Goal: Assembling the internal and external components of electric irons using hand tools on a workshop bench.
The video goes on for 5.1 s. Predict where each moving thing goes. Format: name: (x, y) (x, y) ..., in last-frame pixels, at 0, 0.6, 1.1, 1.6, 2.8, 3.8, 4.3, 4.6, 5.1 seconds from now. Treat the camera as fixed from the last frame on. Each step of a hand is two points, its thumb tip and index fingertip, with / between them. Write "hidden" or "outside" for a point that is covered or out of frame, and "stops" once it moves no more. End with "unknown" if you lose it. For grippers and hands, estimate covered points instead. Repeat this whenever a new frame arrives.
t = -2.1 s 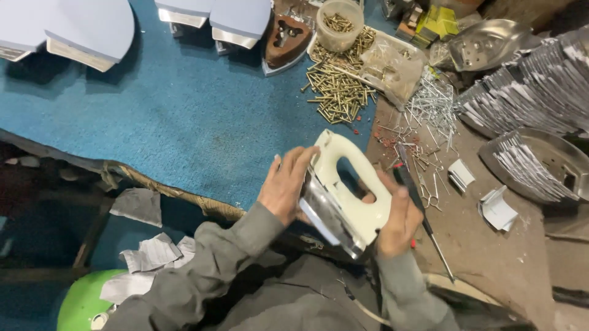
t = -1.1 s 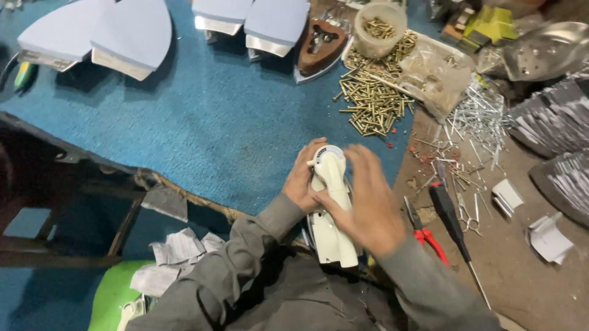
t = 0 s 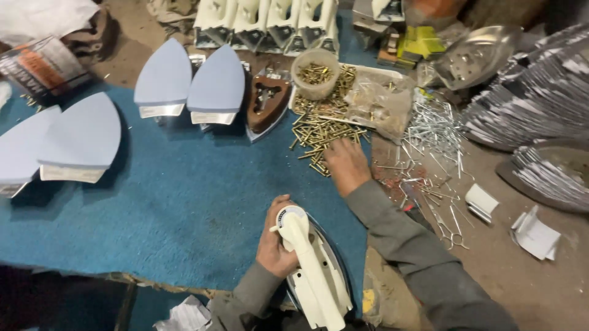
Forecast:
brass screw: hidden (365, 182) hidden hidden (358, 230) (337, 248) (326, 258) stops
left hand: (311, 234)/(299, 209) (315, 233)/(300, 208) (314, 231)/(299, 204) (314, 231)/(299, 203) (315, 232)/(293, 199) stops
right hand: (326, 167)/(331, 161) (366, 189)/(358, 175) (397, 176)/(395, 173) (418, 176)/(419, 171) (341, 238)/(338, 232) (335, 261)/(327, 259) (332, 257)/(328, 247) (328, 258)/(325, 252) (330, 264)/(327, 252)

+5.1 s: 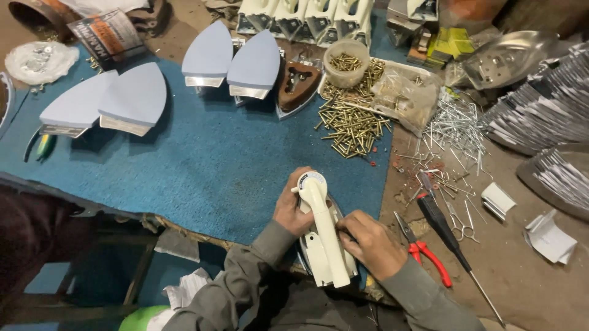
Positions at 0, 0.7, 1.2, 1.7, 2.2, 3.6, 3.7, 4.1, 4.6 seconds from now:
cream-handled electric iron: (322, 230) (325, 230) (324, 228) (326, 228) (325, 228) (353, 249) (353, 249) (347, 250) (353, 255)
black screwdriver with red cap: (445, 234) (444, 230) (421, 206) (390, 218) hidden (454, 237) (447, 246) (472, 250) (469, 238)
left hand: (327, 203)/(313, 172) (328, 206)/(313, 172) (328, 203)/(313, 170) (330, 203)/(316, 171) (327, 202)/(317, 171) (355, 214)/(351, 185) (353, 214)/(353, 186) (348, 216)/(343, 187) (349, 203)/(343, 182)
right hand: (341, 238)/(339, 227) (442, 246)/(454, 234) (377, 221)/(392, 204) (334, 227)/(358, 207) (342, 223)/(339, 187) (473, 268)/(423, 239) (441, 295)/(390, 259) (453, 248)/(414, 221) (448, 269)/(401, 244)

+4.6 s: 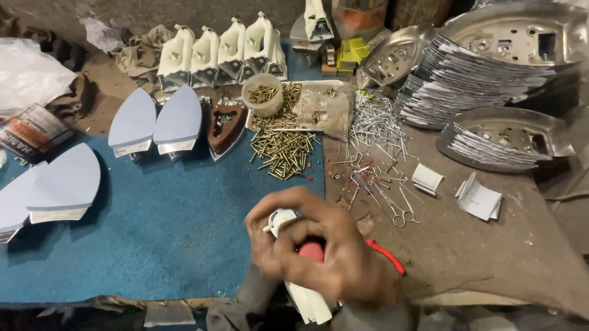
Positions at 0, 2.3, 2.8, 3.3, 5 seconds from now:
cream-handled electric iron: (302, 276) (297, 261) stops
black screwdriver with red cap: (310, 253) (378, 241) stops
brass screw: hidden hidden hidden (337, 298) (459, 266)
right hand: (301, 286)/(273, 271) (379, 186)/(376, 182) (364, 174)/(361, 170) (316, 309)/(318, 286) (463, 261)/(446, 247)

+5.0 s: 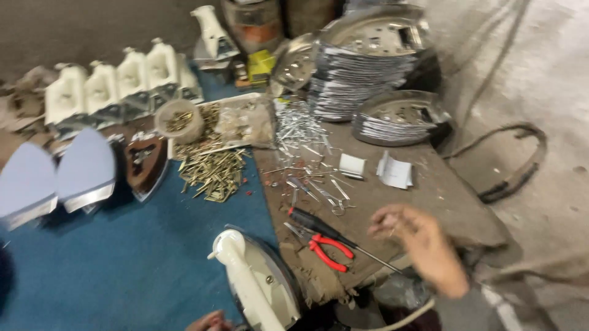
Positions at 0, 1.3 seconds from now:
black screwdriver with red cap: (329, 234) (327, 212)
brass screw: (392, 230) (235, 286)
left hand: (238, 314)/(246, 321) (234, 290)/(233, 278)
right hand: (393, 224)/(378, 217) (344, 221)/(344, 217)

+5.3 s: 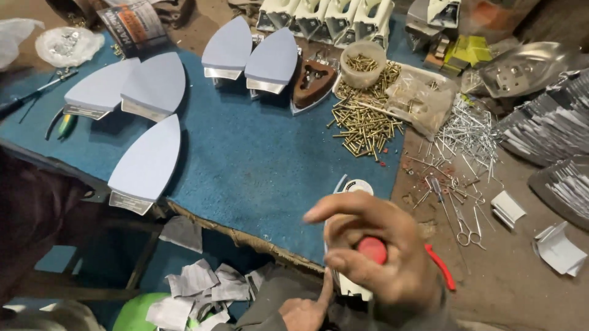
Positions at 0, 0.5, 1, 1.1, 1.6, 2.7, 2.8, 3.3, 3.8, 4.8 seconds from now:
cream-handled electric iron: (350, 230) (356, 242) (356, 242) (356, 242) (356, 242) (356, 242) (356, 242) (356, 242) (356, 242) (337, 296)
black screwdriver with red cap: (370, 250) (379, 243) (365, 255) (369, 238) (381, 216) (512, 207) (495, 211) (437, 227) stops
brass screw: hidden hidden hidden hidden hidden (356, 246) (356, 246) (356, 246) (356, 246) (333, 314)
left hand: (310, 309)/(332, 273) (370, 262)/(342, 237) (328, 244)/(338, 253) (340, 236)/(348, 250) (353, 248)/(348, 256) (327, 294)/(329, 284) (343, 301)/(348, 297) (318, 283)/(317, 271) (325, 276)/(335, 273) (286, 237)/(313, 232)
right hand: (376, 252)/(360, 226) (401, 272)/(346, 262) (352, 240)/(326, 246) (335, 209)/(324, 202) (365, 257)/(316, 213) (459, 195)/(456, 195) (408, 180)/(411, 177) outside outside outside/(407, 303)

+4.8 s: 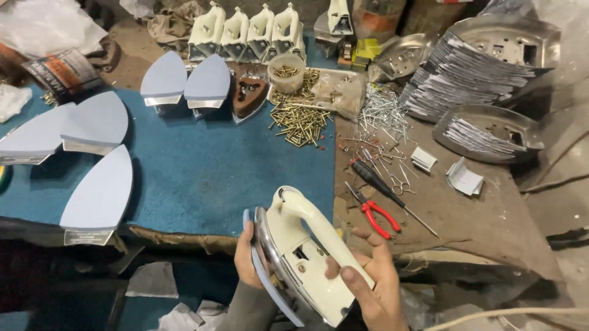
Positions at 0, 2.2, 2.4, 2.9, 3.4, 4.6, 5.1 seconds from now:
cream-handled electric iron: (304, 257) (296, 190) (296, 190) (296, 190) (296, 190) (296, 190) (296, 209)
brass screw: (301, 268) (286, 195) (286, 195) (286, 195) (286, 195) (286, 195) hidden
beige power cord with wire leads: (460, 317) (319, 274) (385, 311) (393, 329) outside (382, 320) hidden
left hand: (249, 223)/(273, 214) (310, 269)/(302, 298) (313, 288)/(323, 297) (323, 302)/(317, 313) (309, 270)/(313, 271) (308, 244)/(313, 257) unknown
right hand: (346, 264)/(352, 233) (335, 304)/(338, 298) (328, 310)/(322, 307) (315, 286)/(312, 288) (314, 261)/(313, 261) (317, 253)/(319, 254) (285, 178)/(306, 156)

